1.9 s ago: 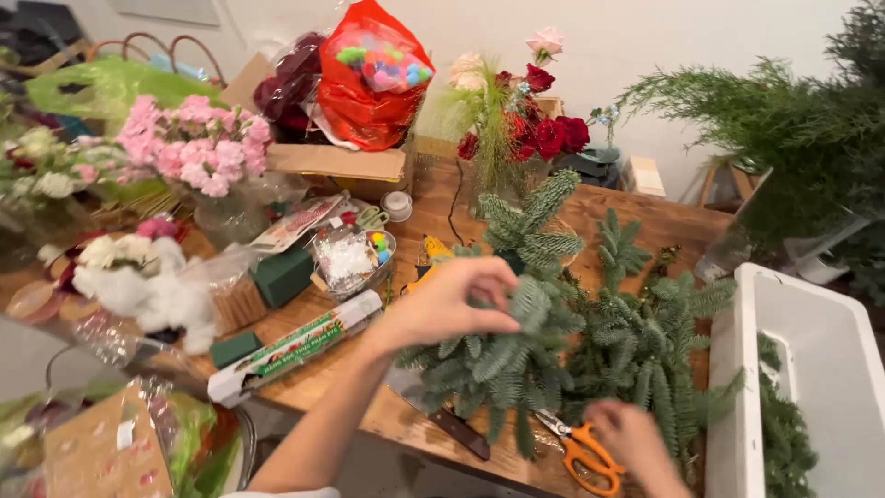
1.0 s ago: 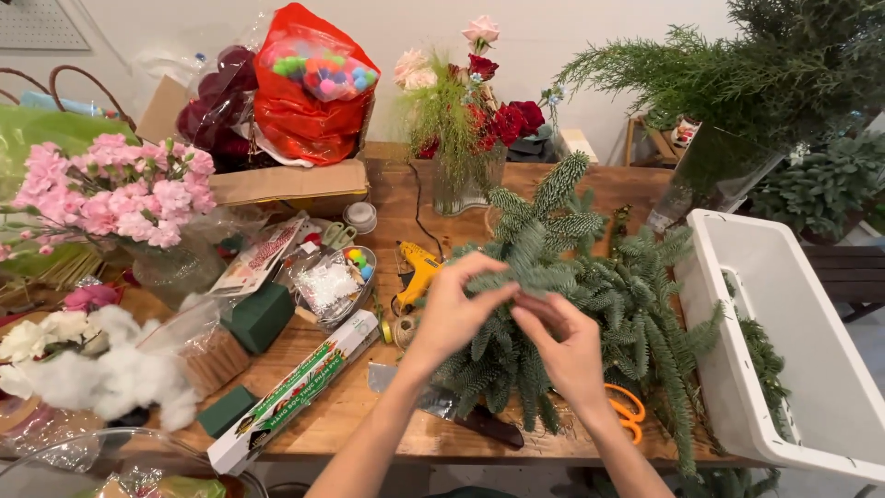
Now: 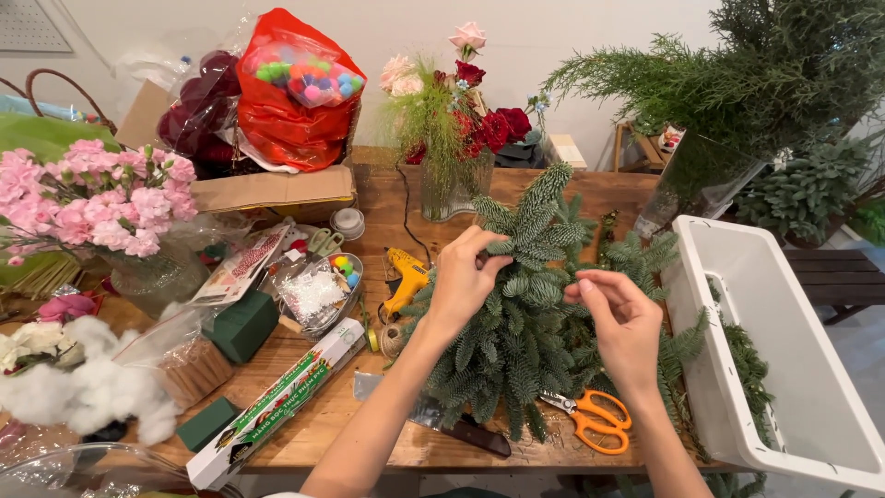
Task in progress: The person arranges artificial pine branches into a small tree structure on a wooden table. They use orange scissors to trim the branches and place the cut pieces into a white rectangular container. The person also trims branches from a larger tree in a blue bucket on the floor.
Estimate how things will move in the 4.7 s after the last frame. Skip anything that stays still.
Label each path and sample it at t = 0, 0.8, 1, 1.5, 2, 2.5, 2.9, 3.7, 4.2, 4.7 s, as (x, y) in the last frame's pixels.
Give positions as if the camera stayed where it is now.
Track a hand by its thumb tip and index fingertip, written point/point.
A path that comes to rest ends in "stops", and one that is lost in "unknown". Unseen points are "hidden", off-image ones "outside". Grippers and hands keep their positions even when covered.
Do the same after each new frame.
small pine sprig: (536, 260) (568, 268) (586, 275) (629, 301) (583, 342) (563, 327) (562, 328) (555, 406) (556, 429) (554, 362)
left hand: (511, 260)/(507, 244) (500, 258)/(512, 234) (496, 276)/(509, 264) (466, 263)/(472, 256) (422, 281)/(428, 271) (417, 285)/(422, 276) (427, 277)/(432, 269) (530, 385)/(537, 383) (542, 393)/(540, 399) (449, 311)/(454, 318)
right hand: (582, 285)/(572, 275) (545, 272)/(554, 272) (558, 284)/(580, 275) (615, 289)/(630, 284) (558, 321)/(580, 330) (528, 313)/(528, 327) (529, 317)/(530, 323) (539, 384)/(533, 380) (672, 385)/(543, 400) (528, 330)/(525, 344)

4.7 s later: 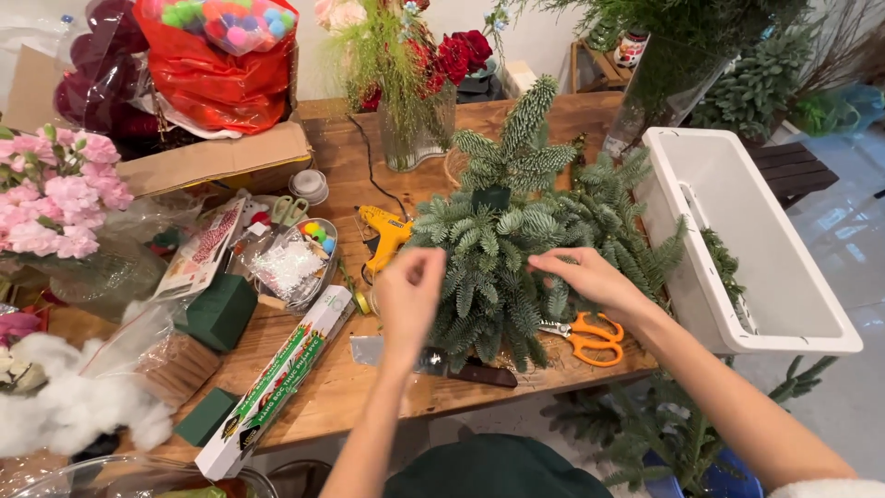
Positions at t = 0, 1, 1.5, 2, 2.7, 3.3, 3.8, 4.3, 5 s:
small pine sprig: (557, 288) (531, 258) (530, 247) (528, 232) (527, 227) (526, 227) (525, 225) (525, 225) (521, 243)
left hand: (442, 255)/(449, 261) (447, 242)/(470, 198) (448, 241)/(469, 200) (461, 234)/(469, 197) (454, 234)/(470, 197) stops
right hand: (528, 260)/(525, 275) (522, 257)/(514, 259) (519, 253)/(512, 250) (518, 250)/(520, 244) (512, 246)/(517, 265) (509, 252)/(510, 250) (503, 251)/(510, 249) (513, 264)/(508, 242) (515, 264)/(511, 255)

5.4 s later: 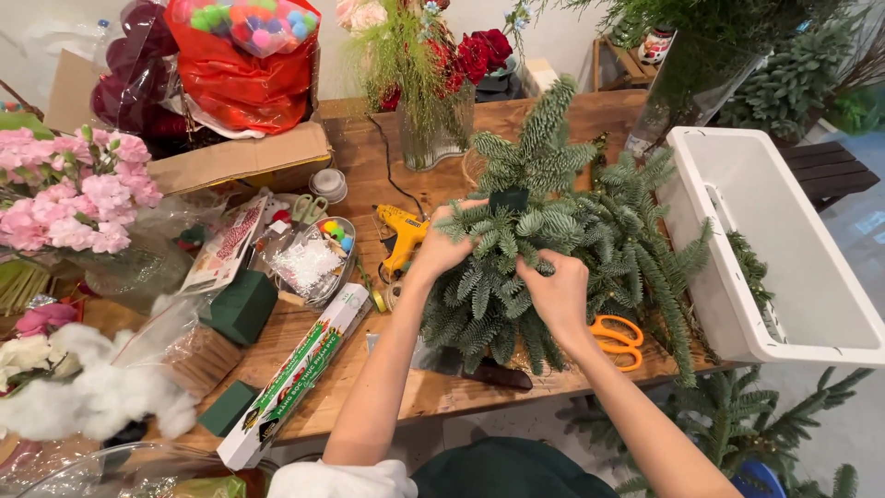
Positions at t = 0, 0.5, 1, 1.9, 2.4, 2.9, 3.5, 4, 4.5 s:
orange-handled scissors: (608, 340) (608, 340) (608, 340) (608, 340) (608, 340) (608, 340) (608, 340) (603, 340) (782, 311)
small pine sprig: (536, 255) (534, 244) (538, 234) (538, 236) (540, 235) (548, 235) (548, 235) hidden hidden
left hand: (471, 239)/(488, 204) (474, 246)/(489, 212) (476, 231)/(490, 198) (477, 237)/(492, 203) (480, 242)/(493, 205) (459, 274)/(462, 268) (455, 305)/(458, 298) (583, 374)/(582, 376) (720, 262)/(718, 269)
right hand: (517, 257)/(528, 255) (514, 256)/(527, 243) (515, 256)/(524, 245) (518, 254)/(525, 245) (515, 259)/(520, 250) (590, 273)/(584, 274) (588, 283)/(581, 283) (603, 352)/(596, 316) (765, 319)/(740, 286)

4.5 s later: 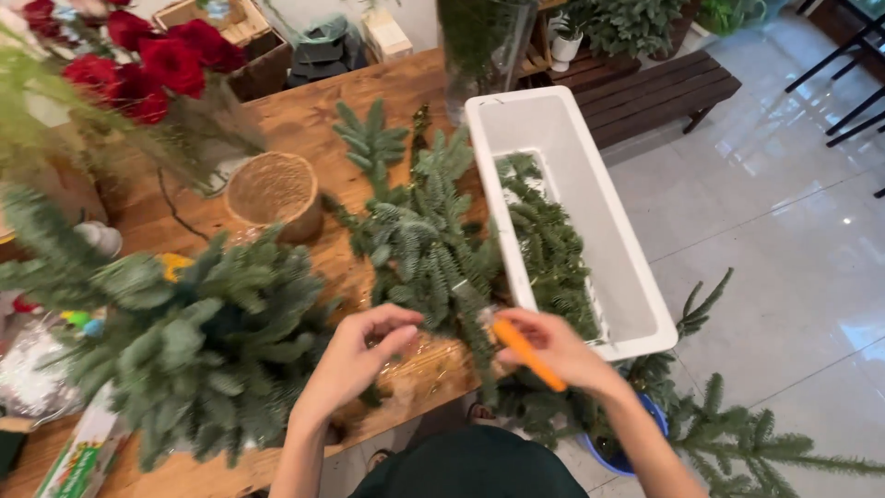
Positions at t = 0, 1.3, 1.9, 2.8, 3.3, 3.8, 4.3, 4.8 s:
orange-handled scissors: (520, 346) (651, 287) (592, 278) (609, 297) (606, 307) (624, 272) (634, 275) (626, 302)
small pine sprig: (371, 391) (359, 378) (375, 368) (547, 218) (547, 210) (573, 228) (561, 216) (565, 211)
left hand: (414, 326)/(425, 328) (364, 391)/(358, 387) (383, 386)/(376, 377) (579, 229)/(574, 218) (566, 224)/(561, 223) (593, 245)/(599, 230) (577, 230)/(575, 231) (577, 227)/(551, 212)
right hand: (499, 363)/(485, 319) (647, 283)/(630, 274) (589, 286)/(577, 274) (604, 270)/(573, 285) (595, 278)/(575, 306) (595, 265)/(593, 248) (602, 271)/(610, 253) (592, 309)/(612, 293)

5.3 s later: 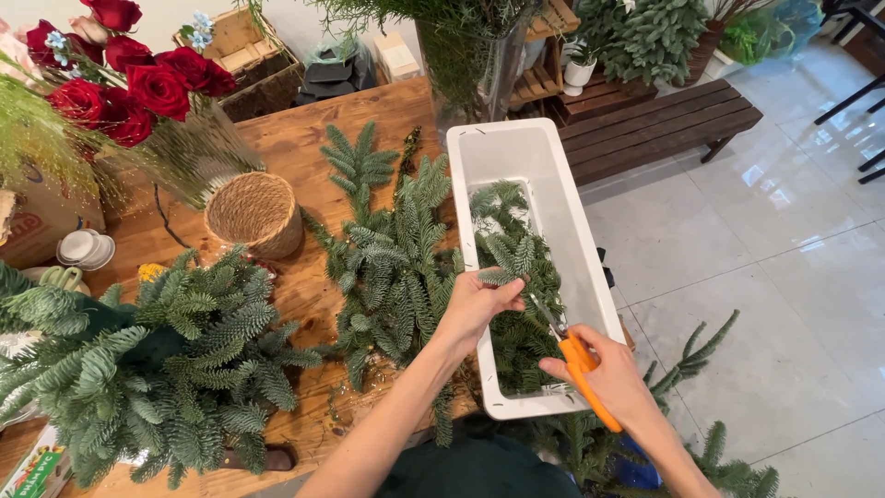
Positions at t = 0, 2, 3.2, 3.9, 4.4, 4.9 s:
orange-handled scissors: (577, 360) (455, 352) (238, 461) stops
small pine sprig: (513, 263) (354, 273) outside outside outside (12, 342)
left hand: (525, 285)/(524, 284) (362, 300)/(356, 289) outside (8, 378)/outside (10, 370)/outside (41, 359)/(6, 377)
right hand: (539, 361)/(562, 353) (437, 354)/(432, 363) (96, 345)/(114, 298) (101, 327)/(152, 317) (107, 324)/(150, 311) (111, 320)/(147, 305)

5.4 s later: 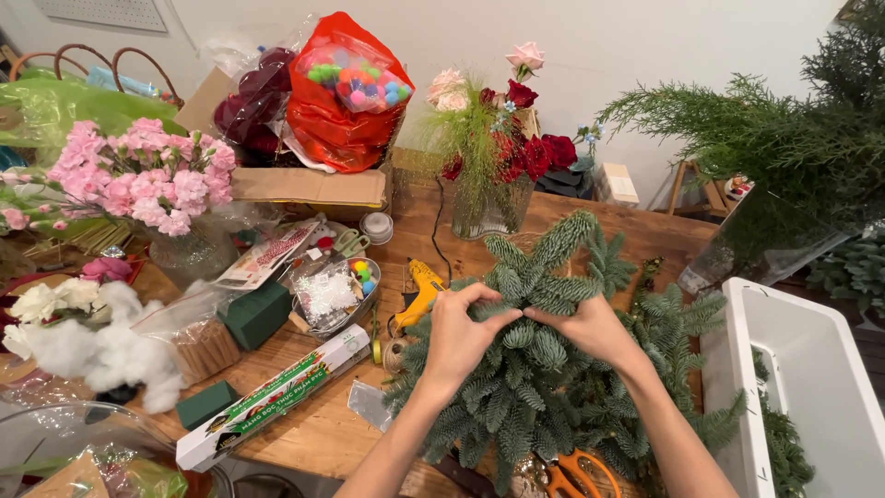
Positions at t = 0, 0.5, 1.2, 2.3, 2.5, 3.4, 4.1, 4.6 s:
orange-handled scissors: (578, 474) (578, 474) (578, 474) (573, 485) outside outside outside outside
left hand: (520, 320)/(502, 309) (511, 314)/(508, 307) (508, 320)/(507, 307) (521, 420)/(530, 410) (633, 487)/(645, 474) outside (633, 461)/(615, 436) outside/(645, 479)
right hand: (545, 311)/(556, 309) (546, 311)/(553, 306) (545, 307)/(547, 297) outside/(575, 473) outside/(571, 467) outside outside outside

